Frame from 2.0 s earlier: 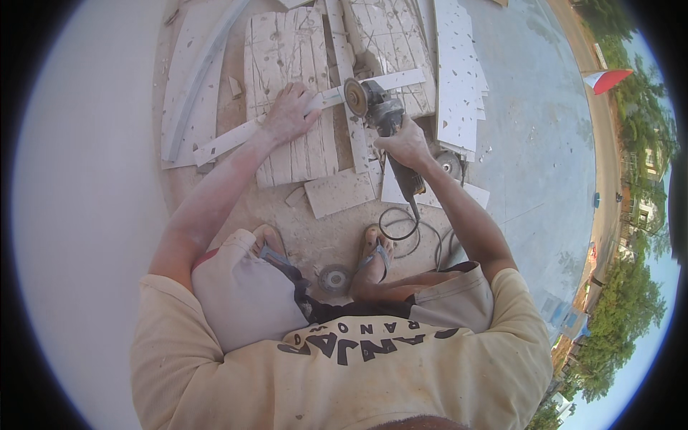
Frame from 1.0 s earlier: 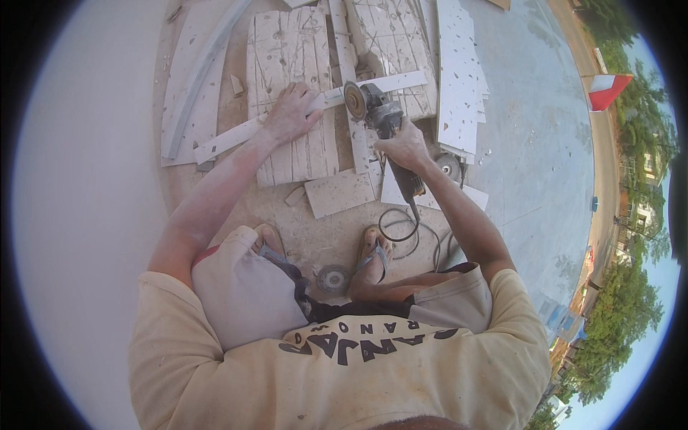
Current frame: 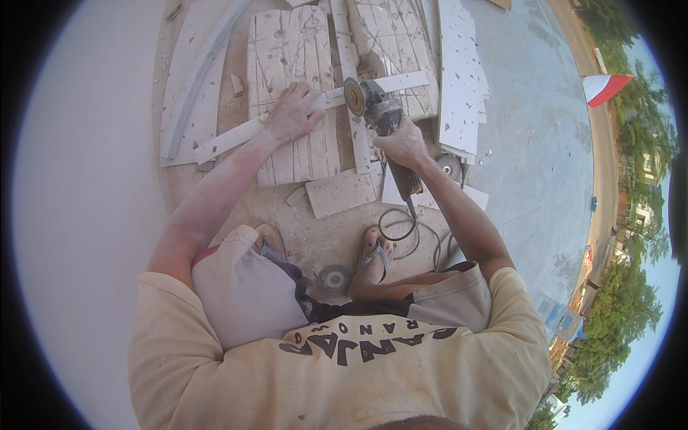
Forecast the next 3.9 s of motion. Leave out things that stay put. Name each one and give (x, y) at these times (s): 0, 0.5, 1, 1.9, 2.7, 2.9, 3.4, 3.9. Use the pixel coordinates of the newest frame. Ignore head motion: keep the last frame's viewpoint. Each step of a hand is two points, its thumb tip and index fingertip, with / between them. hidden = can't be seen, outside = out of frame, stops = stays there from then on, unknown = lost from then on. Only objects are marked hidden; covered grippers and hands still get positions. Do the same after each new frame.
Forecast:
long white tile strip: (301, 110) (301, 111) (300, 111) (300, 110) (301, 110) (300, 109) (275, 123) (273, 121)

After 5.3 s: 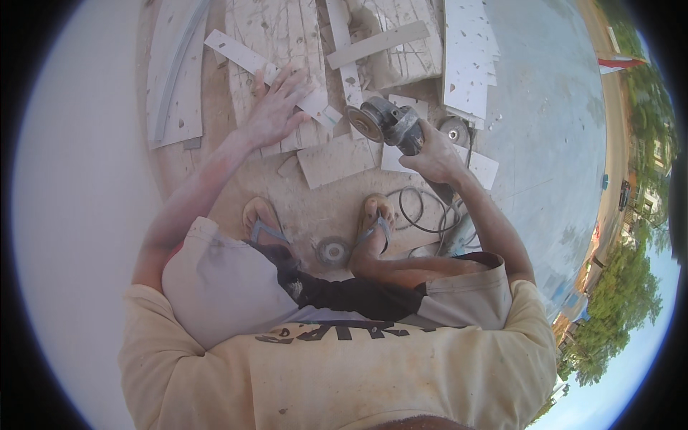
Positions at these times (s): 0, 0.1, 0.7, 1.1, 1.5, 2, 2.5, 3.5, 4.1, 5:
angle grinder: (406, 135) (403, 135) (396, 132) (395, 132) (392, 131) (389, 127) (386, 124) (383, 123) (389, 132) (387, 133)
right hand: (410, 158)/(418, 127) (407, 158)/(415, 126) (401, 156)/(409, 124) (400, 156)/(409, 123) (397, 155)/(408, 124) (393, 153)/(405, 121) (390, 149)/(401, 120) (388, 148)/(398, 119) (393, 157)/(404, 127) (388, 155)/(401, 128)

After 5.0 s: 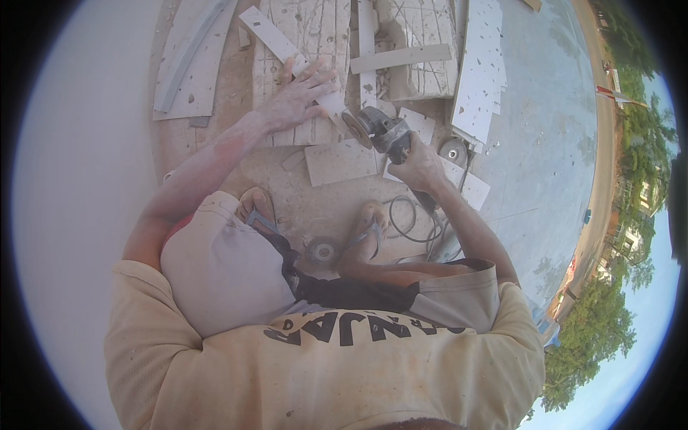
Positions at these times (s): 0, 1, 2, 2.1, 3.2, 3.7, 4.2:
angle grinder: (394, 143) (393, 141) (415, 127) (413, 125) (397, 114) (397, 110) (396, 108)
long white tile strip: (297, 62) (297, 63) (290, 83) (289, 85) (282, 91) stops
left hand: (322, 113)/(334, 86) (321, 112)/(335, 86) (338, 102)/(340, 77) stops
right hand: (393, 164)/(408, 140) (393, 164)/(407, 140) (404, 146)/(425, 129) (401, 144)/(422, 128) (385, 133)/(403, 123) (384, 128)/(404, 118) (383, 126)/(407, 116)

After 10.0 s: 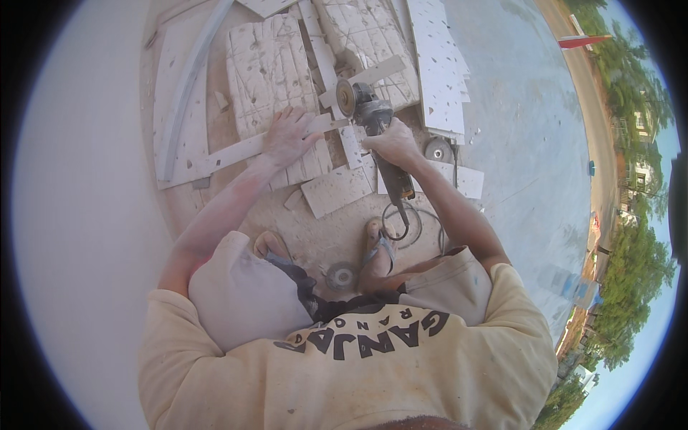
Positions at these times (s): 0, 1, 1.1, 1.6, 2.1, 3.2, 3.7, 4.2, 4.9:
angle grinder: (377, 124) (401, 115) (402, 109) (414, 97) (444, 79) (393, 67) (392, 64) (395, 64) (377, 75)
short white tile offcut: (365, 77) (365, 77) (365, 77) (365, 77) (370, 76) (207, 96) (211, 113) stops
left hand: (320, 137)/(312, 117) (361, 179)/(356, 150) (378, 189)/(374, 162) (398, 169)/(383, 148) (358, 96)/(348, 72) (216, 110)/(199, 114) (227, 121)/(215, 126) (235, 171)/(229, 156) (162, 424)/(151, 396)
right hand: (370, 143)/(388, 133) (384, 118)/(390, 113) (384, 111)/(386, 110) (399, 87)/(394, 94) (432, 72)/(427, 81) (380, 69)/(391, 68) (382, 69)/(397, 62) (381, 77)/(408, 68) (498, 184)/(505, 169)

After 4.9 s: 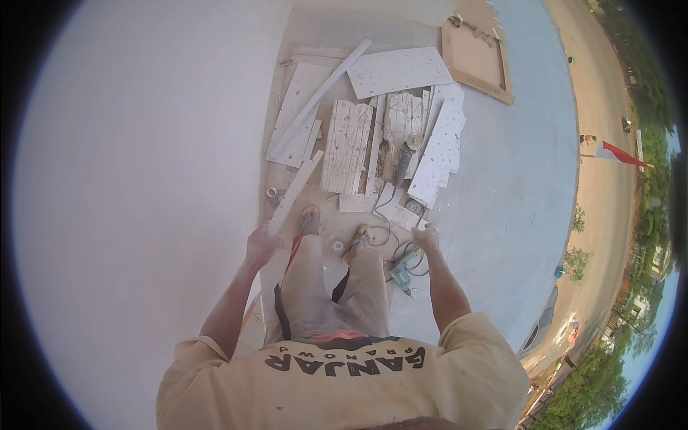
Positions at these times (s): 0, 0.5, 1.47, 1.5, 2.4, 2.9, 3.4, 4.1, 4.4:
long white tile strip: (294, 192) (268, 324) (283, 404) (279, 406) (166, 398) (129, 369) (106, 355) (114, 373) (120, 383)
left hand: (282, 236)/(272, 233) (290, 338)/(284, 336) (305, 405)/(309, 404) (301, 406)/(305, 406) (188, 398)/(190, 398) (148, 371)/(151, 371) (118, 353)/(123, 355) (117, 362)/(122, 364) (120, 372)/(124, 372)
right hand: (412, 229)/(425, 226) (389, 241)/(400, 240) (243, 380)/(237, 368) (240, 379)/(233, 368) (160, 359)/(162, 354) (136, 306)/(139, 302) (130, 279)/(132, 277) (93, 305)/(93, 305) (98, 308)/(97, 308)

